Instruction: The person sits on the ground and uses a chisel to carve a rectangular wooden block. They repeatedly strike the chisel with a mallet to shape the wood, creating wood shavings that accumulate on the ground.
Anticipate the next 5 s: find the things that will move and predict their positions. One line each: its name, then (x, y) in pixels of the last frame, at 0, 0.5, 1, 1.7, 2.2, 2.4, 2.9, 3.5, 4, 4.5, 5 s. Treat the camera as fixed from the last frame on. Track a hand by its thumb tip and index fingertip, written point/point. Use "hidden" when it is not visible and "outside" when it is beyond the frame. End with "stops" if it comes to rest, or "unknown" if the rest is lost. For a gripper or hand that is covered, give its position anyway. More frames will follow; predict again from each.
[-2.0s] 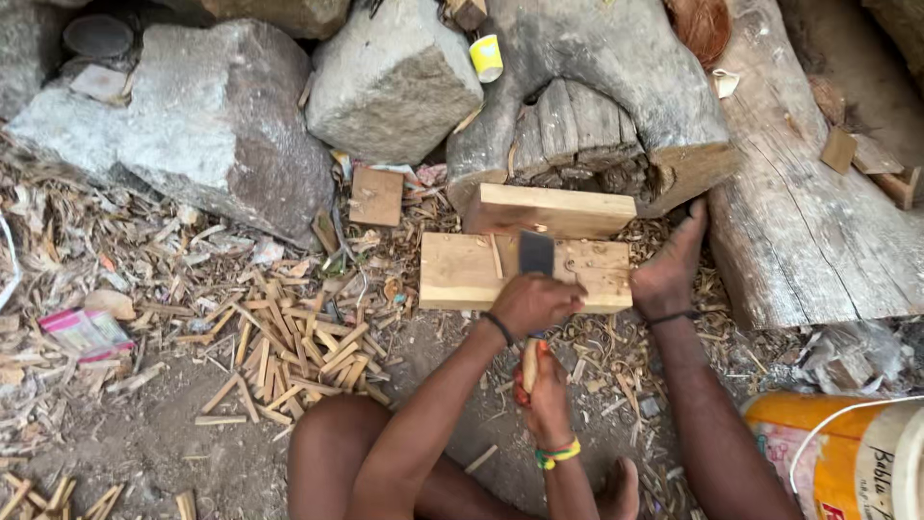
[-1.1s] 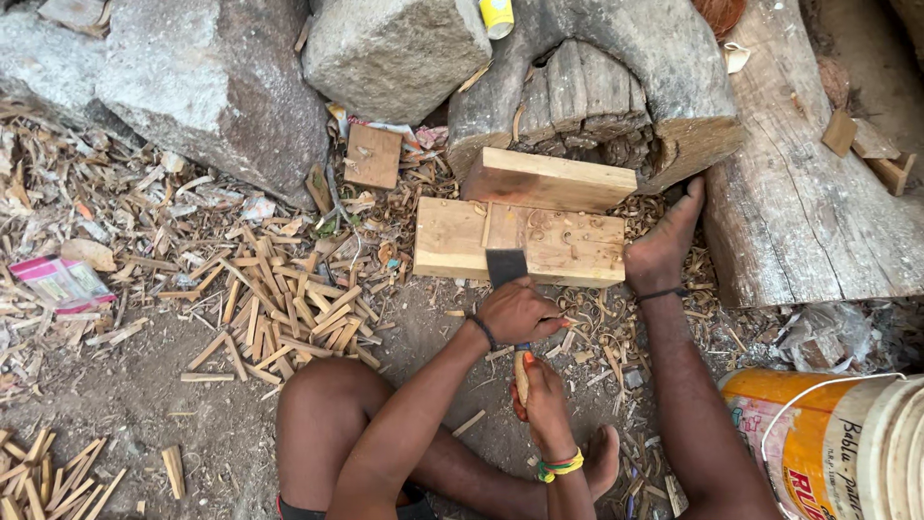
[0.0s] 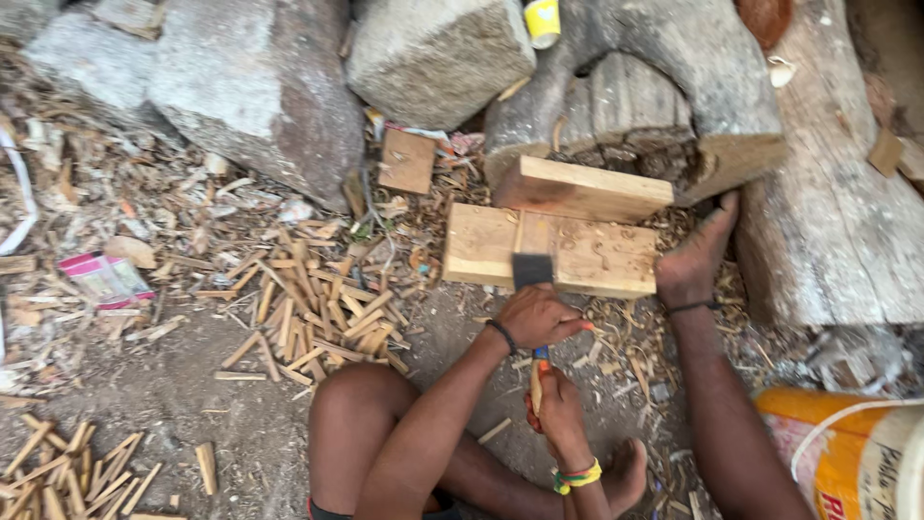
wide-bladed chisel with wooden handle: (539, 332) (537, 307) (534, 281) (570, 322) (562, 324) (562, 325) (542, 328) (528, 329) (530, 280) (551, 299) (550, 331)
left hand: (589, 329)/(570, 330) (586, 313)/(566, 313) (582, 277)/(565, 275) (521, 265)/(516, 231) (516, 256)/(504, 239) (517, 259)/(507, 227) (589, 327)/(583, 301) (578, 315)/(565, 309) (578, 268)/(566, 266) (601, 299)/(582, 294) (597, 327)/(575, 324)
right hand: (660, 239)/(730, 183) (675, 216)/(728, 165) (667, 231)/(742, 179) (662, 244)/(737, 187) (674, 253)/(736, 187) (663, 246)/(737, 186) (666, 248)/(733, 180) (666, 236)/(734, 180) (653, 237)/(735, 193) (659, 237)/(732, 190) (666, 242)/(735, 182)

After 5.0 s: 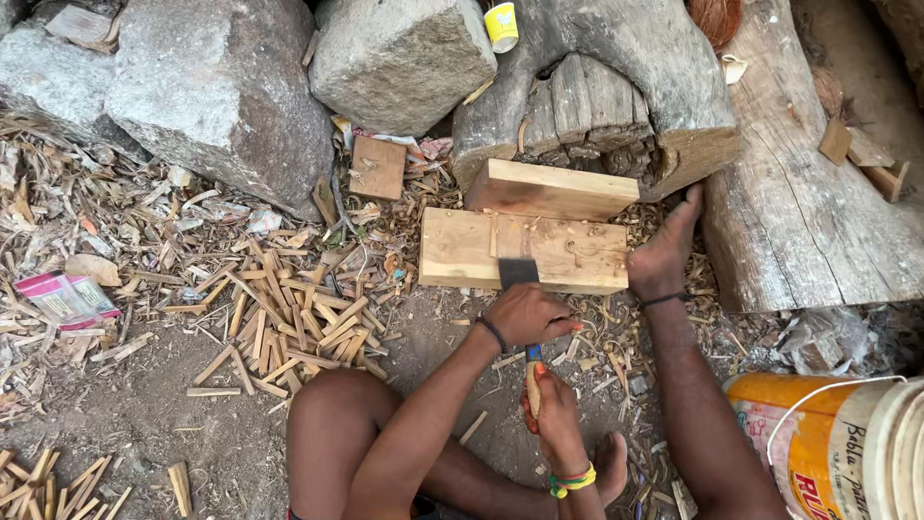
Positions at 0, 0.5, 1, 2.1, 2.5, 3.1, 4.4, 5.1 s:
wide-bladed chisel with wooden handle: (530, 334) (517, 331) (508, 307) (536, 329) (536, 328) (504, 330) (541, 274) (560, 308)
left hand: (575, 326)/(554, 325) (562, 315)/(544, 314) (554, 295)/(542, 292) (481, 264)/(477, 242) (499, 265)/(482, 229) (547, 311)/(543, 297) (485, 264)/(474, 242) (512, 249)/(486, 231)
right hand: (635, 239)/(696, 178) (627, 236)/(694, 183) (623, 231)/(686, 184) (631, 249)/(691, 183) (613, 238)/(697, 185) (627, 238)/(691, 181) (621, 236)/(706, 188) (631, 240)/(701, 182)

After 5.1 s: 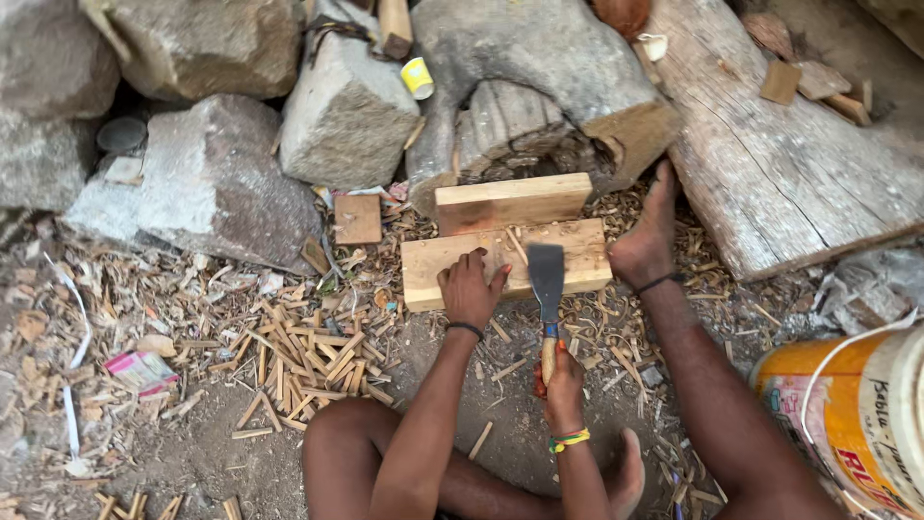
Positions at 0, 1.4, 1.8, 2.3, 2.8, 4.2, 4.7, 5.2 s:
wide-bladed chisel with wooden handle: (550, 316) (538, 402) (532, 403) (549, 356) (541, 343) (544, 363) (533, 369) (526, 356)
small thin wooden stick: (517, 247) hidden hidden (344, 339) hidden hidden hidden hidden
small thin wooden stick: hidden hidden hidden hidden hidden (251, 400) (437, 320) (452, 275)
left hand: (507, 268)/(482, 256) (471, 315)/(453, 310) (462, 370)/(445, 367) (319, 419)/(316, 424) outside (269, 403)/(260, 412) (447, 322)/(433, 325) (466, 280)/(447, 289)
right hand: (609, 237)/(665, 165) (581, 296)/(655, 249) (569, 331)/(604, 284) (588, 276)/(627, 227) (595, 259)/(639, 219) (577, 266)/(637, 212) (582, 262)/(635, 202) (573, 261)/(619, 199)

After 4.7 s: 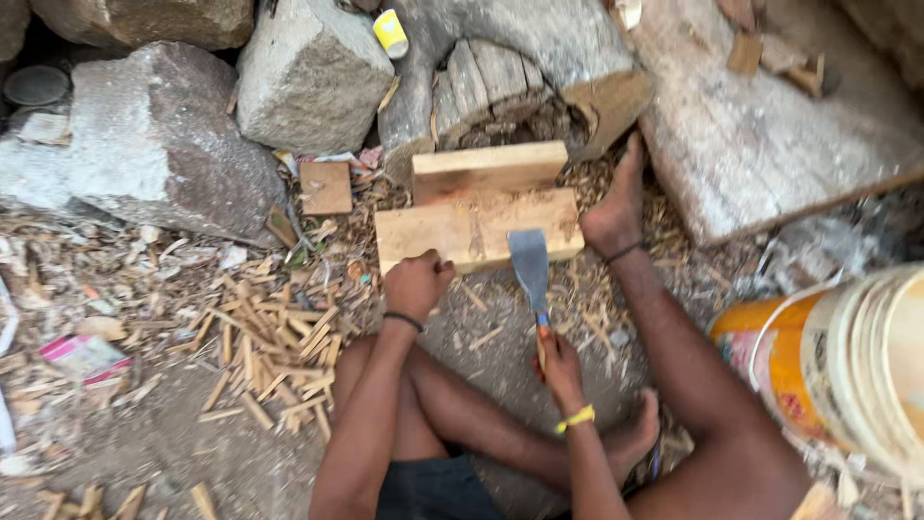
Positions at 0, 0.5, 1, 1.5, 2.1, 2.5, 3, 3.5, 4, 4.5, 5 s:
wide-bladed chisel with wooden handle: (539, 303) (530, 292) (531, 297) (514, 304) (495, 308) (496, 309) (494, 307) (490, 304) (475, 289) (526, 281) (514, 301)
small thin wooden stick: (437, 266) (446, 225) stops
left hand: (447, 267)/(432, 272) (460, 229)/(440, 240) (455, 240)/(436, 213) (471, 250)/(444, 207) (537, 298)/(528, 278) (536, 293)/(526, 279) (534, 289)/(519, 286) (529, 275)/(516, 277) (518, 253)/(506, 254) (489, 262)/(482, 258) (469, 245)/(449, 218)
right hand: (582, 198)/(635, 136) (573, 199)/(617, 136) (588, 200)/(623, 133) (587, 209)/(620, 137) (572, 201)/(614, 133) (587, 206)/(619, 137) (575, 198)/(617, 138) (587, 203)/(613, 135) (574, 205)/(608, 147) (576, 210)/(621, 146) (582, 209)/(618, 143)

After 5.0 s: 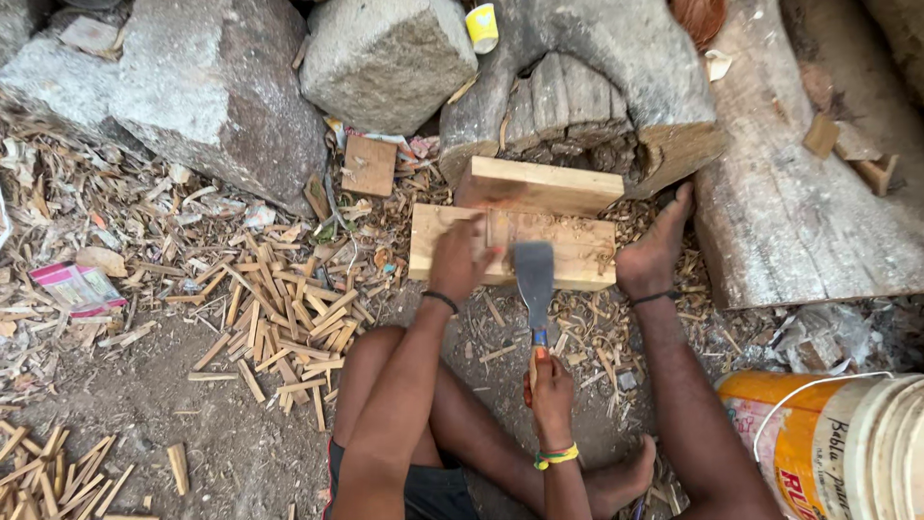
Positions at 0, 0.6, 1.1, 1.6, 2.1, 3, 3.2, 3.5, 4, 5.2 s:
wide-bladed chisel with wooden handle: (539, 318) (520, 320) (522, 318) (516, 321) (510, 313) (510, 286) (533, 290) (540, 321) (539, 314) (516, 327)
left hand: (505, 251)/(489, 219) (562, 303)/(553, 294) (561, 303)/(550, 296) (556, 295)/(546, 294) (551, 289)/(541, 286) (547, 276)/(539, 273) (524, 270)/(517, 259) (498, 255)/(492, 228) (501, 253)/(499, 238) (566, 312)/(548, 306)
right hand: (629, 240)/(686, 184) (638, 236)/(684, 178) (634, 238)/(685, 176) (631, 240)/(685, 178) (624, 223)/(675, 178) (634, 248)/(688, 185) (636, 249)/(688, 185) (636, 249)/(690, 184) (612, 270)/(640, 233) (527, 363)/(527, 341)

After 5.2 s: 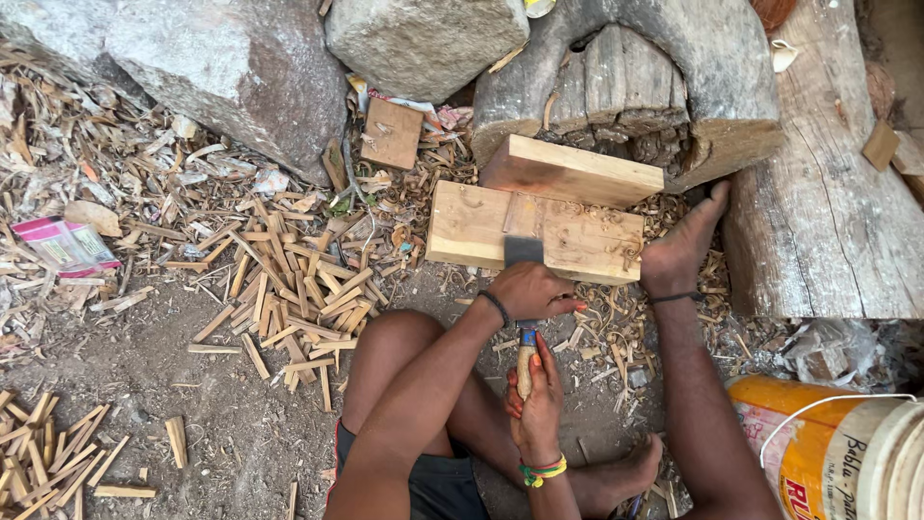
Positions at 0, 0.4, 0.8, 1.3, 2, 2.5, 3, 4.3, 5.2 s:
wide-bladed chisel with wooden handle: (527, 318) (525, 315) (527, 315) (520, 303) (524, 274) (577, 310) (563, 310) (523, 311) (520, 277)
left hand: (582, 308)/(561, 299) (578, 296)/(558, 292) (577, 290)/(561, 288) (577, 282)/(557, 284) (572, 261)/(553, 257) (510, 232)/(506, 205) (518, 238)/(516, 218) (580, 300)/(569, 285) (576, 265)/(550, 262)
right hand: (536, 356)/(535, 332) (535, 354)/(534, 329) (536, 353)/(536, 330) (526, 340)/(527, 318) (541, 306)/(530, 294) (581, 349)/(580, 328) (570, 346)/(570, 324) (540, 347)/(533, 323) (530, 311)/(523, 290)

